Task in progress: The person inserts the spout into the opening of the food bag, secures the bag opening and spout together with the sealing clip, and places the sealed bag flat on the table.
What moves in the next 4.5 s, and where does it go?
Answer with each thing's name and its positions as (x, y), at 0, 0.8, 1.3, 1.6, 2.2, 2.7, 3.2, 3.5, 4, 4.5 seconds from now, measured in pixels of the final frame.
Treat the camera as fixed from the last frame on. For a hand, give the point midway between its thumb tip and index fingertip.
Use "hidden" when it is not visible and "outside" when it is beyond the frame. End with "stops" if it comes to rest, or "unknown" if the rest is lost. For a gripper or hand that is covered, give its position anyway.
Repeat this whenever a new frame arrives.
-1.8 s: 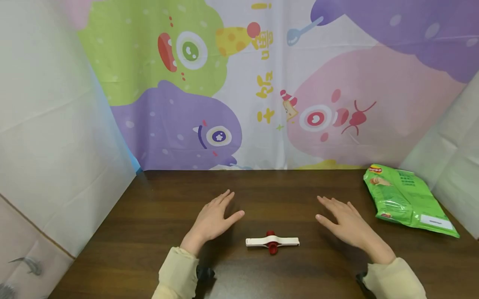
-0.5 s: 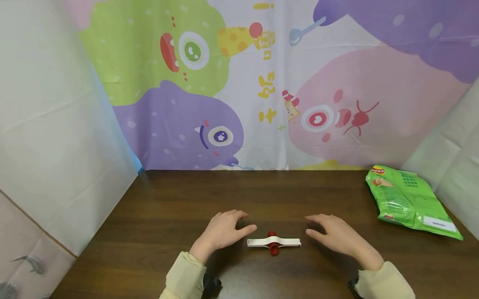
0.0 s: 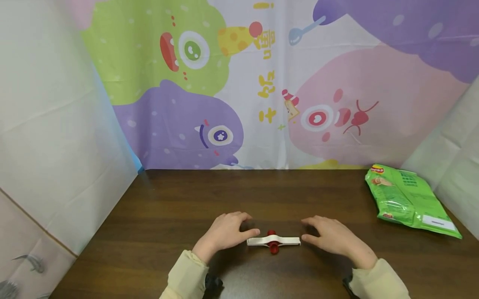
white sealing clip: (274, 240) (274, 239) (274, 239) (275, 240) (276, 237) (276, 230) (275, 222) (276, 218) stops
red plastic spout: (273, 243) (273, 243) (273, 243) (273, 243) (274, 232) (274, 225) (274, 218) (276, 215) stops
left hand: (253, 221) (259, 233) (259, 241) (259, 241) (260, 233) (260, 225) (262, 216) stops
right hand: (296, 225) (292, 233) (289, 238) (290, 238) (290, 232) (289, 222) (286, 215) (284, 215) (285, 213) (289, 213)

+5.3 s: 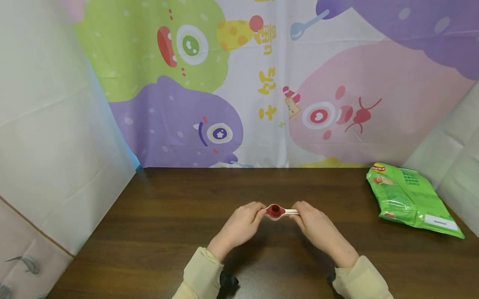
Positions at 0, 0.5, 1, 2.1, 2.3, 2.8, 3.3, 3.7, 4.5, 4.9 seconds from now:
left hand: (264, 209) (262, 210) (263, 211) (262, 212) (263, 213) (265, 214) (264, 214) (263, 212) (266, 207) (274, 213)
right hand: (287, 213) (285, 214) (286, 212) (285, 211) (280, 211) (274, 217) (274, 218) (279, 212) (286, 211) (284, 212)

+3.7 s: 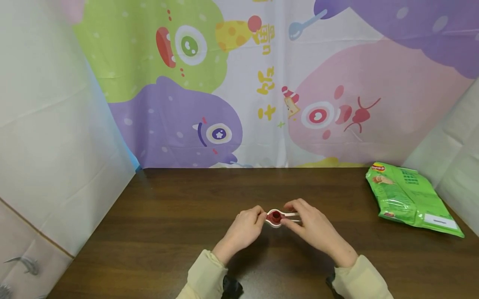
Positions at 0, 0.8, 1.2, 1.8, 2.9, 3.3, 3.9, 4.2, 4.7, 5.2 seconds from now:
white sealing clip: (276, 221) (278, 220) (279, 221) (279, 223) (278, 226) (277, 229) (277, 232) stops
left hand: (262, 212) (265, 207) (274, 213) stops
right hand: (278, 211) (285, 211) (284, 212) (283, 210) (282, 213) (282, 216) (281, 219) (281, 222) stops

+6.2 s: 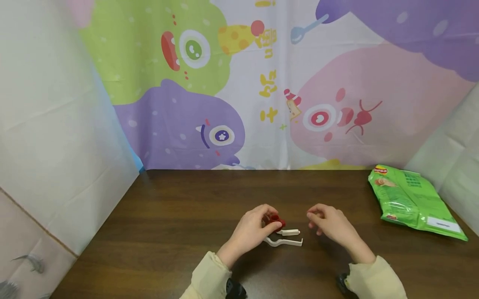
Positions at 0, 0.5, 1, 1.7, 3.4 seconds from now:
red plastic spout: (275, 220) (272, 216) (265, 209) (263, 206) (259, 205)
left hand: (275, 216) (269, 210) (263, 202) (257, 196) (252, 197)
right hand: (302, 211) (334, 201) (358, 193) (384, 187) (429, 203)

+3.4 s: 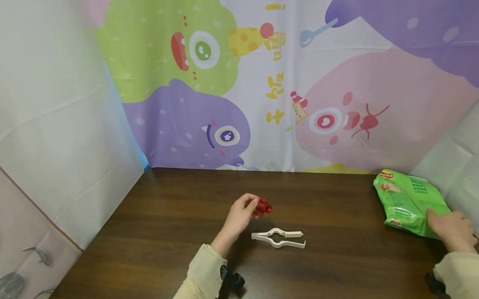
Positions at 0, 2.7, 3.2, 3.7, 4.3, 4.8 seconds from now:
red plastic spout: (263, 206) (267, 208) (268, 207) (276, 205) (284, 200) (294, 196)
green chip bag: (418, 205) hidden (368, 216) (359, 220) (354, 223) (353, 224)
left hand: (256, 197) (261, 199) (263, 199) (269, 196) (277, 191) (286, 189)

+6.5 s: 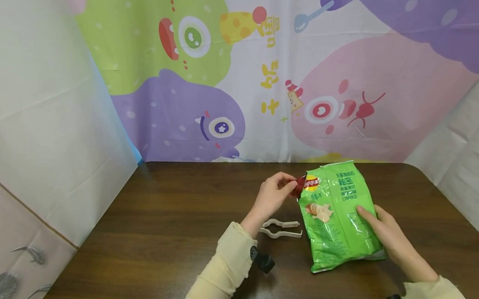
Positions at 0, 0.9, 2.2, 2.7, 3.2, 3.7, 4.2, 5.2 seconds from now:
left hand: (291, 181) (292, 180) (294, 186) (295, 185) (295, 183) (296, 183) (297, 182) (286, 197)
right hand: (350, 203) (349, 203) (354, 197) (346, 176) (318, 171) (301, 177) (303, 180) (306, 180)

